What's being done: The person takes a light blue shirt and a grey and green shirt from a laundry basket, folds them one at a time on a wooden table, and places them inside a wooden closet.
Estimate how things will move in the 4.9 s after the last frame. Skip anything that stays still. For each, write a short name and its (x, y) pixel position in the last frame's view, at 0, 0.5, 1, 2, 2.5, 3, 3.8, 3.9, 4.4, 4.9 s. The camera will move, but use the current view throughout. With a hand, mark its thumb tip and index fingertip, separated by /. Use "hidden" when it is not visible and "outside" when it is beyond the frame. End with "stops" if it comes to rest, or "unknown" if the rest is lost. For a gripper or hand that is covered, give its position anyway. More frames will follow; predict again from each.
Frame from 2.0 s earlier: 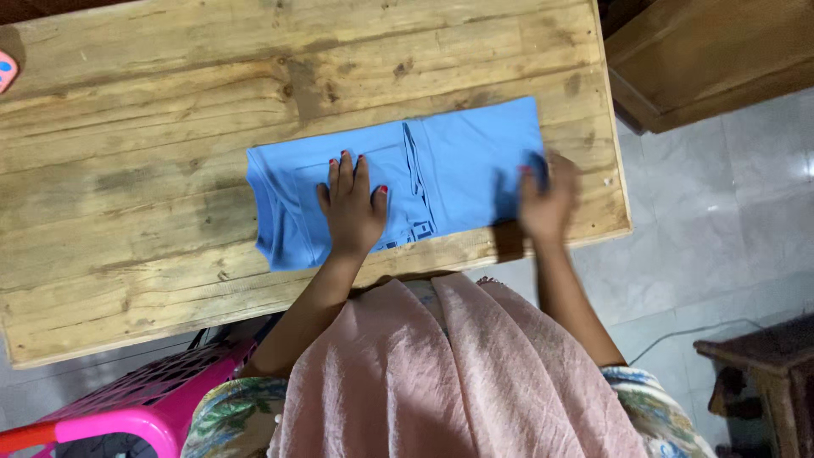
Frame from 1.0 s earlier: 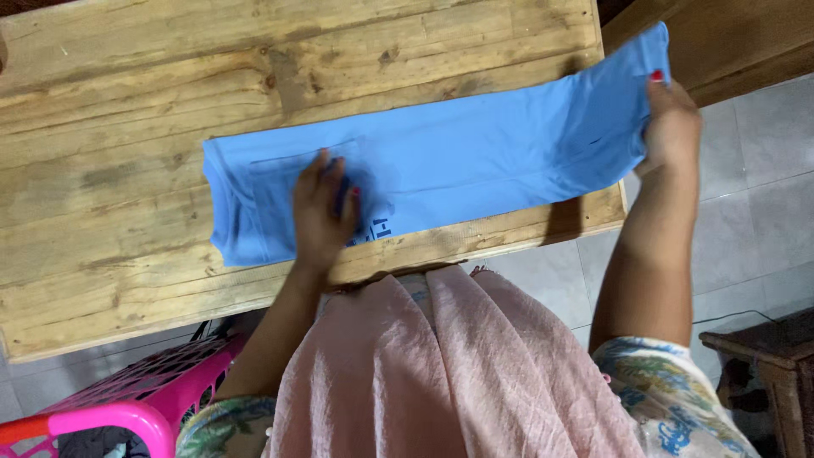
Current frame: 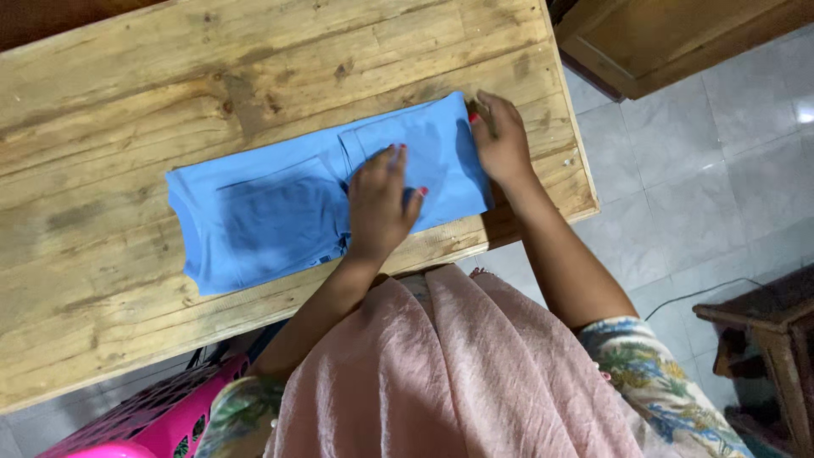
light blue T-shirt: (333, 193) (342, 190) (343, 193) (414, 166) (358, 178) (347, 195) (348, 80) (333, 86) (349, 135) (394, 201)
left hand: (414, 192)/(392, 148) (436, 200)/(409, 154) (433, 200)/(410, 158) (346, 211)/(329, 179) (327, 202)/(321, 181) (319, 233)/(258, 199) (324, 156)/(317, 136) (332, 178)/(329, 164) (330, 209)/(321, 217) (318, 165)/(316, 165)
right hand: (475, 120)/(481, 94) (458, 96)/(469, 79) (491, 201)/(493, 169) (532, 127)/(522, 100) (424, 190)/(420, 165) (404, 200)/(397, 156) (466, 120)/(456, 107) (451, 151)/(440, 134) (433, 178)/(439, 169) (455, 146)/(457, 146)

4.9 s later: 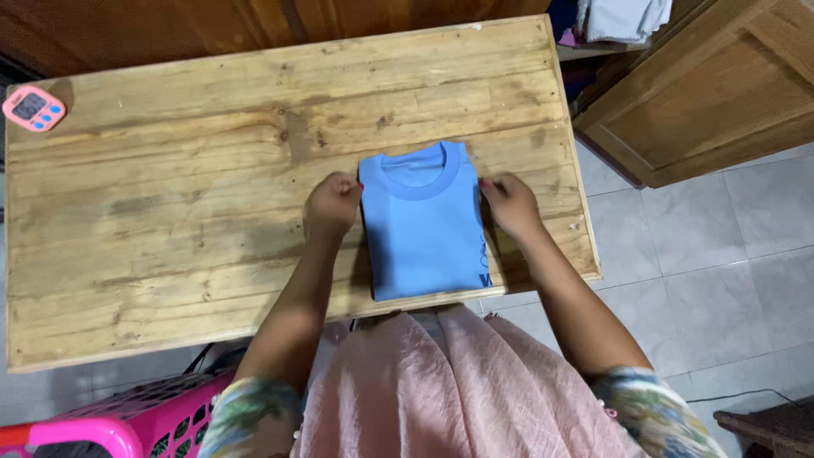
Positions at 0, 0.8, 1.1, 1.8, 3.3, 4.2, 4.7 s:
light blue T-shirt: (424, 224) (435, 212) (439, 221) (419, 280) outside outside outside
left hand: (363, 183)/(361, 184) (394, 224)/(370, 197) (385, 271)/(379, 261) (387, 329)/(377, 322) (716, 296)/(709, 296) outside outside
right hand: (484, 182)/(486, 183) (474, 246)/(483, 239) (485, 260)/(497, 265) (479, 297)/(478, 291) outside/(790, 337) outside outside

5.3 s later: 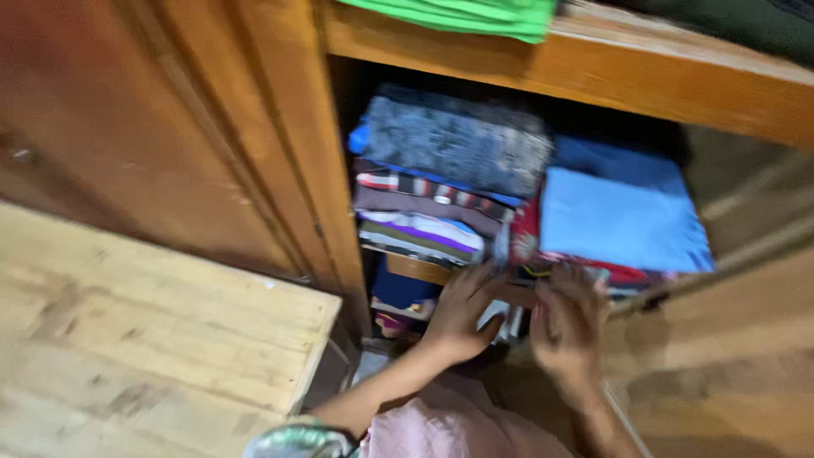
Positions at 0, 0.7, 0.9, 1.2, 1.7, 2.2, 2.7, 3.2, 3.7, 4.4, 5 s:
left hand: (497, 322)/(503, 272) outside outside outside outside outside outside outside outside outside outside
right hand: (539, 303)/(543, 280) outside outside outside outside outside outside outside outside outside outside

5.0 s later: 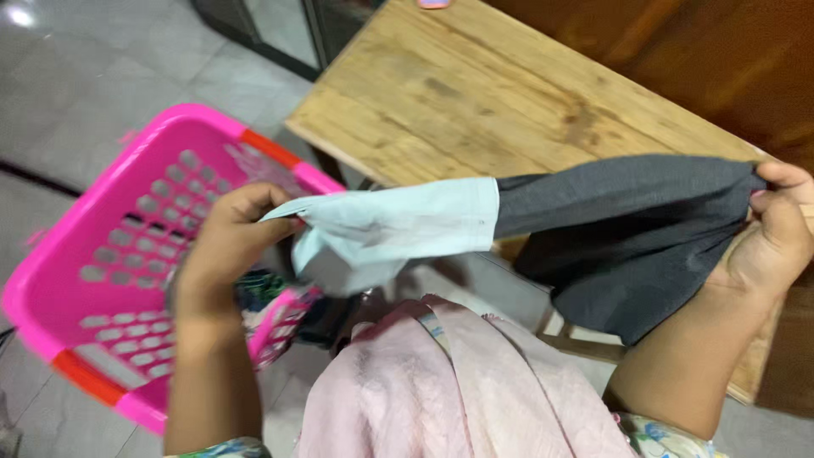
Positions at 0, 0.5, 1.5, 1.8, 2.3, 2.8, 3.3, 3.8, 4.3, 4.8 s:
grey and pale green long-sleeved shirt: (560, 223) (583, 216) (526, 238) (547, 193) (564, 199) (769, 121) (635, 196) (622, 193) (604, 197) (583, 185)
left hand: (293, 221)/(292, 217) (524, 154)/(513, 125) (485, 157)/(481, 150) (448, 45)/(456, 44) outside outside (448, 207)/(428, 213) (432, 236)/(429, 233) (402, 245)/(402, 237) (399, 250)/(403, 245)
right hand: (755, 203)/(760, 185) (674, 239)/(725, 220) (648, 265)/(658, 263) (716, 261)/(721, 251) (786, 249)/(802, 251) unknown

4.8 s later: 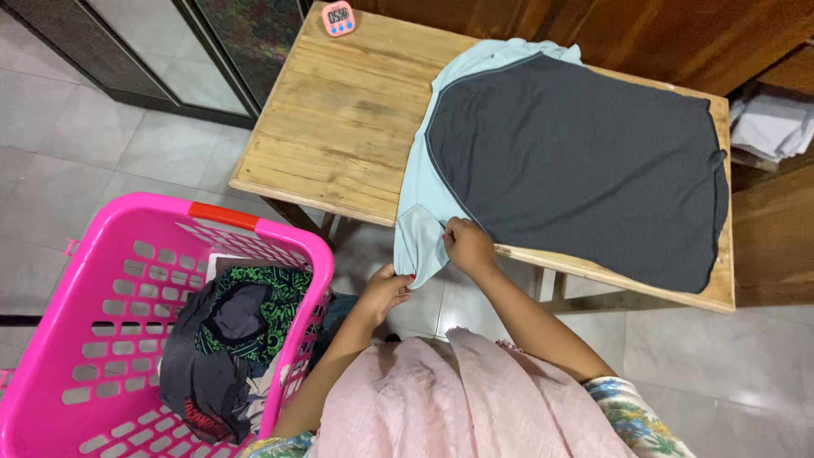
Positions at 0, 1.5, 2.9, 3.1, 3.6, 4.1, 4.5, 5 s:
grey and pale green long-sleeved shirt: (560, 163) (546, 165) (580, 141) (573, 138) (544, 143) (546, 140) (540, 142) (536, 155)
left hand: (410, 278)/(411, 271) (394, 292)/(401, 275) (420, 147)/(419, 153) (410, 149)/(411, 149) (393, 133)/(394, 141) (380, 159)/(369, 164) (376, 170)/(367, 157) (498, 180)/(500, 180)
right hand: (445, 239)/(450, 230) (425, 289)/(420, 260) (536, 235)/(508, 235) (518, 229)/(492, 228) (503, 57)/(520, 44) (505, 184)/(523, 156) (513, 187)/(517, 164) (586, 228)/(591, 216)

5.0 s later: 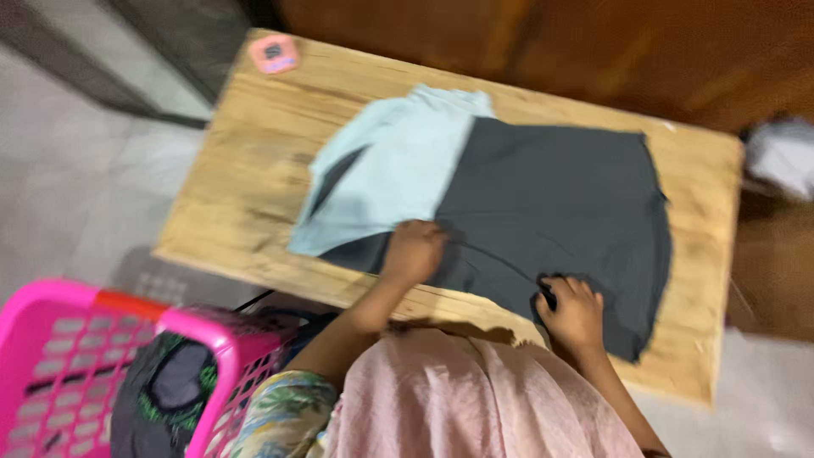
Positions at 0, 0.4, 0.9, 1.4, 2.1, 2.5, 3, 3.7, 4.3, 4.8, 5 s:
grey and pale green long-sleeved shirt: (490, 204) (480, 200) (485, 191) (480, 192) (491, 203) (514, 214) (514, 211) (487, 199) (505, 191) (516, 197) (514, 200)
left hand: (438, 243)/(441, 241) (437, 231)/(443, 220) (444, 237)/(442, 234) (441, 226)/(439, 217) (374, 237)/(354, 217) (387, 248)/(366, 221) (352, 256)/(346, 245) (347, 233)/(343, 226) (364, 198)/(387, 214) (374, 207)/(378, 213) (370, 222)/(374, 227)
right hand: (540, 298)/(547, 283) (614, 344)/(623, 328) (625, 339)/(636, 324) (655, 307)/(661, 299) (584, 256)/(633, 239) (599, 261)/(641, 247) (472, 143)/(474, 125) (469, 99)/(464, 92) (481, 188)/(472, 176) (565, 228)/(550, 212) (561, 252)/(551, 240)

